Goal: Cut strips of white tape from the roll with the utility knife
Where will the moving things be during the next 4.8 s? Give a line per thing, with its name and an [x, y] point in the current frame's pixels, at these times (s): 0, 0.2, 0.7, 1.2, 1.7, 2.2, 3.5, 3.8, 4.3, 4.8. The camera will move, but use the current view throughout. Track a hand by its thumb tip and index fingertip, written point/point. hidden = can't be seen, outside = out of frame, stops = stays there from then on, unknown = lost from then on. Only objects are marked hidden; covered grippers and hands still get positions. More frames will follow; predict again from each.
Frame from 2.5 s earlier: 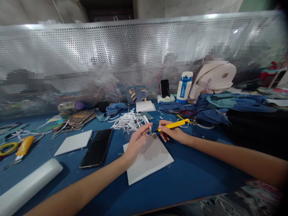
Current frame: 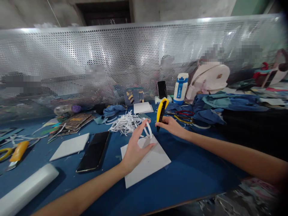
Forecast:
yellow and black utility knife: [161, 113] [160, 117] [156, 125] stops
thin white tape roll: [148, 128] [148, 129] [148, 131] [149, 132] [150, 133] [150, 134] [160, 114] [155, 132] stops
left hand: [156, 142]/[148, 119] [156, 141]/[147, 119] [152, 140]/[149, 121] [153, 140]/[150, 121] [155, 141]/[151, 122] [154, 141]/[154, 128] [158, 152]/[162, 152] [162, 170]/[163, 169] [162, 173]/[167, 170] [163, 175]/[167, 170]
right hand: [155, 124]/[156, 126] [155, 122]/[160, 128] [157, 129]/[161, 130] [155, 129]/[154, 133] [154, 135]/[155, 141] [153, 132]/[151, 137] [157, 126]/[156, 125] [157, 149]/[155, 146] stops

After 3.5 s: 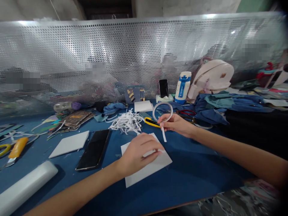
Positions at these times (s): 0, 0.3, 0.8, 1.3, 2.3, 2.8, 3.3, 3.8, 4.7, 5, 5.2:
thin white tape roll: [162, 113] [157, 131] [157, 132] [157, 130] [157, 132] [157, 132] [156, 133] [153, 135] [150, 144] stops
left hand: [161, 151]/[164, 152] [164, 170]/[165, 170] [164, 173]/[169, 170] [164, 175]/[168, 170] [165, 175]/[170, 170] [164, 174]/[170, 168] [163, 170]/[169, 167] [162, 170]/[169, 168] [162, 170]/[169, 169] [162, 170]/[169, 169] [161, 166]/[167, 164]
right hand: [159, 126]/[158, 124] [159, 149]/[156, 146] [159, 150]/[156, 146] [159, 148]/[156, 144] [159, 149]/[156, 145] [159, 150]/[156, 146] [161, 153]/[156, 148] [159, 152]/[156, 150] stops

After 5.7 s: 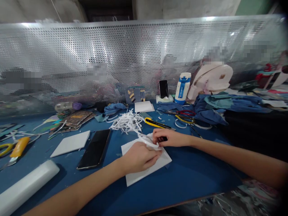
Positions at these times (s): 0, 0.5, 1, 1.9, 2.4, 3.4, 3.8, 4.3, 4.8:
thin white tape roll: [148, 142] [151, 128] [150, 129] [150, 126] [147, 124] [147, 125] stops
large white square board: [146, 158] [146, 158] [146, 158] [146, 158] [146, 158] [146, 159] [145, 165] stops
left hand: [158, 157]/[161, 155] [158, 157]/[162, 156] [158, 157]/[161, 157] [154, 147]/[149, 153] [154, 147]/[149, 154] [154, 146]/[149, 153] [152, 144]/[149, 147] [150, 142]/[147, 147] [149, 138]/[154, 137]
right hand: [157, 147]/[156, 147] [153, 140]/[153, 139] [153, 140]/[153, 140] [152, 136]/[153, 137] [151, 133]/[152, 134] [150, 133]/[152, 134] [153, 136]/[153, 138] stops

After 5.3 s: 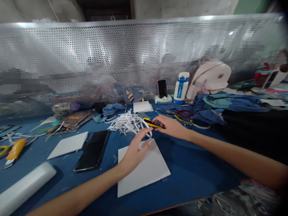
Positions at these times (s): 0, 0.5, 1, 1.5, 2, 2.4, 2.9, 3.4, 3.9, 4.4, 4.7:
yellow and black utility knife: [155, 124] [156, 118] [165, 121] [167, 126] [169, 131] stops
right hand: [156, 130]/[153, 125] [158, 121]/[159, 121] [157, 127]/[161, 124] [157, 132]/[157, 133] [158, 135]/[158, 138] stops

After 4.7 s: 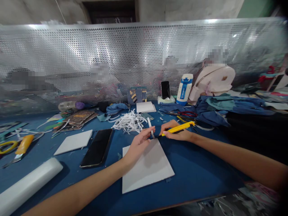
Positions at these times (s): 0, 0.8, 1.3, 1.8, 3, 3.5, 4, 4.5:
yellow and black utility knife: [177, 128] [178, 128] [178, 128] [178, 128] [176, 126] [176, 124] [172, 123] [170, 124]
thin white tape roll: [151, 128] [151, 128] [151, 128] [150, 128] [151, 128] [151, 128] [153, 126] [156, 135]
left hand: [152, 138]/[156, 128] [152, 138]/[156, 128] [152, 138]/[156, 128] [152, 138]/[156, 128] [153, 139]/[156, 128] [152, 139]/[156, 128] [152, 142]/[159, 127] [157, 144]/[158, 125]
right hand: [163, 133]/[162, 137] [163, 133]/[162, 137] [163, 134]/[162, 136] [163, 133]/[162, 136] [162, 131]/[163, 136] [163, 128]/[163, 133] [164, 126]/[175, 125] [166, 119]/[173, 123]

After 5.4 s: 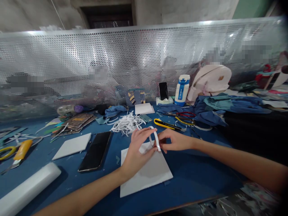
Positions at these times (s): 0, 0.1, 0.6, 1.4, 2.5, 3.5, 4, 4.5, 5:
thin white tape roll: [154, 139] [155, 139] [154, 139] [155, 139] [152, 131] [155, 126] [155, 123] stops
left hand: [159, 146]/[158, 132] [159, 147]/[158, 133] [161, 149]/[156, 129] [158, 147]/[159, 137] [155, 146]/[160, 141] [164, 159]/[161, 132] stops
right hand: [160, 148]/[158, 152] [161, 148]/[159, 152] [158, 147]/[155, 150] [158, 150]/[158, 153] [154, 142]/[155, 147] [155, 138]/[153, 139] [156, 137]/[154, 134] [156, 136]/[156, 132] [156, 134]/[157, 133]

